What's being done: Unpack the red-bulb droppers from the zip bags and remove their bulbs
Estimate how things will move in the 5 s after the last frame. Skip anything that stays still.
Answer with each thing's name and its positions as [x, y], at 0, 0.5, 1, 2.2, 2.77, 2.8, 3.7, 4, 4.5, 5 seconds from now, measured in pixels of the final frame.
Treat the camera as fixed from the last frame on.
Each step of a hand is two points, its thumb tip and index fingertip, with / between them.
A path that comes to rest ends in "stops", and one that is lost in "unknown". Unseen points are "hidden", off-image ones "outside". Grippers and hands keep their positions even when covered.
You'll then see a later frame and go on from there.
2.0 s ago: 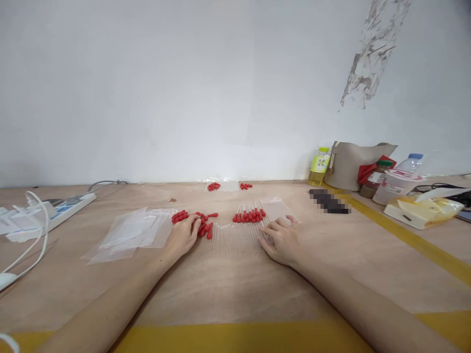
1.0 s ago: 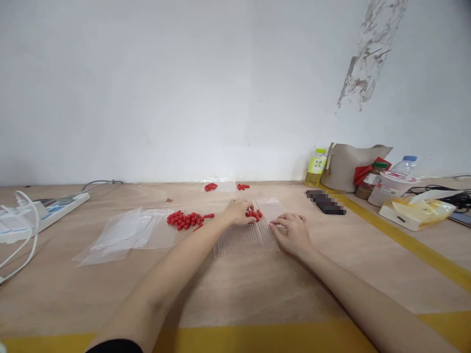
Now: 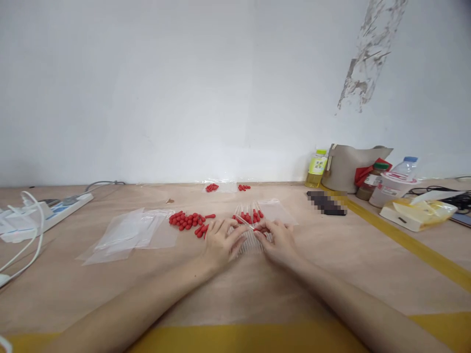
red rubber dropper bulb: [258, 230] [244, 252] [256, 244] [276, 229] hidden hidden hidden hidden [275, 230] [275, 230]
clear glass dropper tube: [246, 223] [233, 253] [226, 244] [215, 238] hidden hidden hidden hidden hidden hidden
red rubber dropper bulb: hidden hidden [255, 215] [255, 215] [256, 216] [256, 215] [250, 237] [247, 245] [244, 250] [259, 237]
clear glass dropper tube: hidden hidden hidden hidden [253, 208] [253, 208] [234, 235] [236, 246] [234, 250] [225, 241]
left hand: [245, 238]/[248, 230] [228, 251]/[231, 253] [216, 242]/[221, 245] [215, 252]/[223, 237] [218, 257]/[224, 237] [218, 256]/[223, 237] [220, 238]/[226, 230] [230, 247]/[233, 247] [227, 248]/[229, 250] [216, 241]/[219, 242]
right hand: [257, 232]/[255, 232] [245, 252]/[245, 254] [260, 241]/[258, 245] [277, 221]/[277, 226] [253, 209]/[259, 214] [253, 209]/[259, 215] [256, 237]/[257, 239] [248, 248]/[247, 245] [251, 248]/[249, 251] [266, 238]/[262, 240]

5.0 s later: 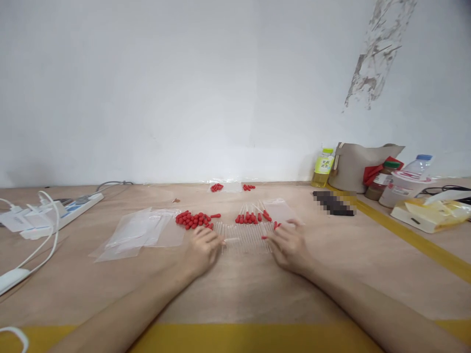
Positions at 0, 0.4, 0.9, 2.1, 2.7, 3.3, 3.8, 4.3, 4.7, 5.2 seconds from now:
red rubber dropper bulb: [265, 237] [286, 219] [285, 227] hidden hidden hidden hidden hidden hidden hidden
clear glass dropper tube: [231, 240] [217, 232] hidden hidden hidden hidden hidden hidden hidden hidden
red rubber dropper bulb: hidden hidden hidden [268, 225] [261, 239] [256, 252] [277, 228] [284, 221] [281, 225] hidden
clear glass dropper tube: hidden hidden hidden [255, 217] [243, 235] [244, 251] [222, 224] [221, 237] hidden hidden
left hand: [223, 240]/[225, 242] [211, 230]/[221, 223] [227, 252]/[229, 240] [231, 252]/[229, 219] [234, 247]/[237, 228] [236, 249]/[239, 251] [214, 229]/[221, 228] [221, 233]/[225, 234] [230, 248]/[229, 236] [229, 258]/[234, 233]
right hand: [272, 238]/[268, 240] [291, 222]/[288, 219] [290, 219]/[291, 218] [270, 225]/[274, 228] [265, 239]/[268, 240] [259, 251]/[260, 253] [279, 232]/[273, 232] [284, 223]/[285, 222] [283, 221]/[283, 227] [277, 213]/[279, 217]

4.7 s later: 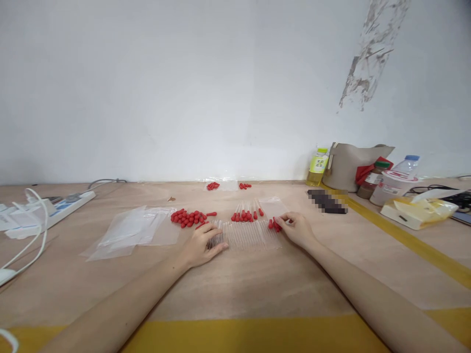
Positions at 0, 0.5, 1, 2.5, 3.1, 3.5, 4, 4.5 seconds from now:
red rubber dropper bulb: [261, 212] [261, 212] [259, 211] [236, 247] [193, 216] hidden hidden hidden
clear glass dropper tube: [259, 204] [259, 204] [257, 206] [246, 248] [263, 220] [263, 232] hidden hidden
left hand: [225, 245]/[225, 234] [224, 255]/[229, 231] [221, 246]/[225, 228] [237, 250]/[238, 246] [195, 215]/[201, 213] [207, 222]/[207, 218] [243, 219]/[240, 214] [252, 214]/[247, 212]
right hand: [277, 219]/[278, 224] [273, 211]/[274, 215] [260, 209]/[266, 212] [252, 247]/[251, 249] [271, 225]/[265, 222] [265, 228]/[261, 229] [251, 245]/[255, 230] [258, 251]/[257, 229]

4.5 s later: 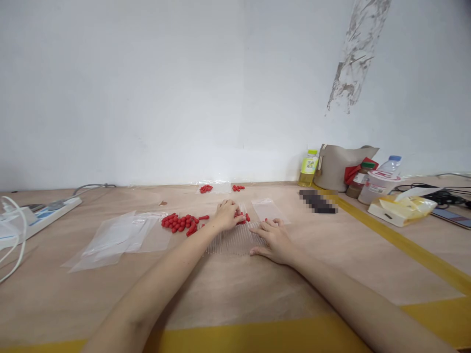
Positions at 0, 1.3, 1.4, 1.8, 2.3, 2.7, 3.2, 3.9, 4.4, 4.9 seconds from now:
red rubber dropper bulb: [238, 214] [245, 246] [245, 249] [254, 243] [271, 216] [270, 221] hidden hidden hidden hidden
clear glass dropper tube: hidden [236, 246] [235, 248] [226, 241] [208, 234] hidden hidden hidden hidden hidden
red rubber dropper bulb: hidden [247, 218] [247, 218] [247, 218] [247, 218] [247, 218] [247, 218] [247, 219] [257, 223] [245, 252]
clear glass dropper tube: hidden hidden hidden hidden hidden hidden hidden [245, 210] [244, 220] [236, 251]
left hand: [245, 217]/[239, 215] [228, 243]/[234, 245] [228, 246]/[231, 248] [217, 241]/[219, 243] [207, 232]/[215, 230] [226, 252]/[227, 239] [226, 254]/[234, 239] [212, 236]/[217, 229] [216, 239]/[214, 218] [229, 251]/[234, 250]
right hand: [250, 254]/[249, 232] [244, 248]/[244, 245] [244, 249]/[249, 250] [256, 240]/[259, 245] [274, 220]/[272, 217] [271, 219]/[271, 220] [278, 213]/[276, 220] [247, 216]/[252, 216] [258, 222]/[257, 218] [249, 250]/[246, 249]

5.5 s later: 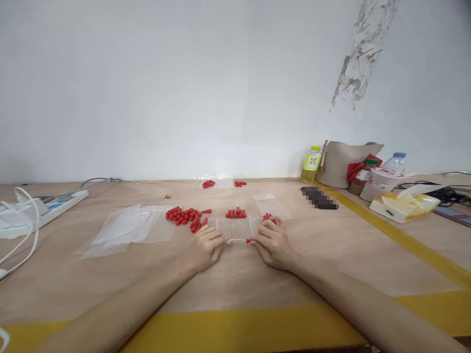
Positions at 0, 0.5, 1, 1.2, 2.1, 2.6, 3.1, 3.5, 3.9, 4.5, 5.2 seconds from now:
red rubber dropper bulb: [249, 240] [277, 210] [270, 217] [269, 218] hidden hidden hidden hidden hidden hidden hidden
clear glass dropper tube: [237, 241] [218, 230] hidden hidden hidden hidden hidden hidden hidden hidden hidden
red rubber dropper bulb: hidden hidden hidden hidden [249, 207] [249, 205] [254, 234] [247, 241] [246, 244] [282, 211] [278, 218]
clear glass dropper tube: hidden hidden hidden hidden hidden [243, 195] [237, 234] [236, 241] [235, 244] [215, 228] hidden
red rubber dropper bulb: hidden hidden hidden hidden [286, 217] [284, 200] [276, 198] stops
left hand: [225, 240]/[231, 241] [218, 224]/[225, 218] [230, 249]/[234, 233] [228, 249]/[235, 233] [220, 235]/[226, 225] [221, 236]/[226, 225] [227, 235]/[232, 230] [230, 238]/[232, 240] [227, 241]/[231, 243] [211, 224]/[221, 217] [229, 241]/[232, 233]
right hand: [255, 240]/[253, 241] [279, 212]/[277, 208] [271, 214]/[271, 215] [272, 212]/[271, 215] [247, 208]/[250, 211] [248, 204]/[252, 207] [255, 235]/[252, 235] [251, 240]/[252, 244] [253, 244]/[251, 248] [283, 213]/[280, 208] [278, 213]/[279, 219]

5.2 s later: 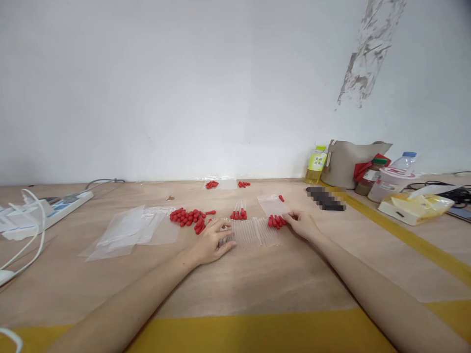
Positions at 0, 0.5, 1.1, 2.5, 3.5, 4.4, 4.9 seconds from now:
red rubber dropper bulb: hidden hidden [240, 214] [254, 241] [285, 217] hidden hidden
clear glass dropper tube: hidden hidden [240, 207] [242, 240] [230, 236] hidden hidden
glass dropper with red bulb: hidden hidden hidden [244, 212] [244, 212] [244, 212] [257, 218]
left hand: [234, 243]/[236, 234] [229, 247]/[235, 235] [226, 240]/[230, 225] [227, 238]/[231, 241] [236, 243]/[237, 230] [223, 232]/[220, 211] [230, 236]/[226, 211]
right hand: [283, 214]/[284, 220] [282, 205]/[282, 208] [239, 211]/[246, 210] [259, 240]/[259, 245] [283, 213]/[284, 218] [241, 210]/[249, 210] [261, 219]/[264, 220]

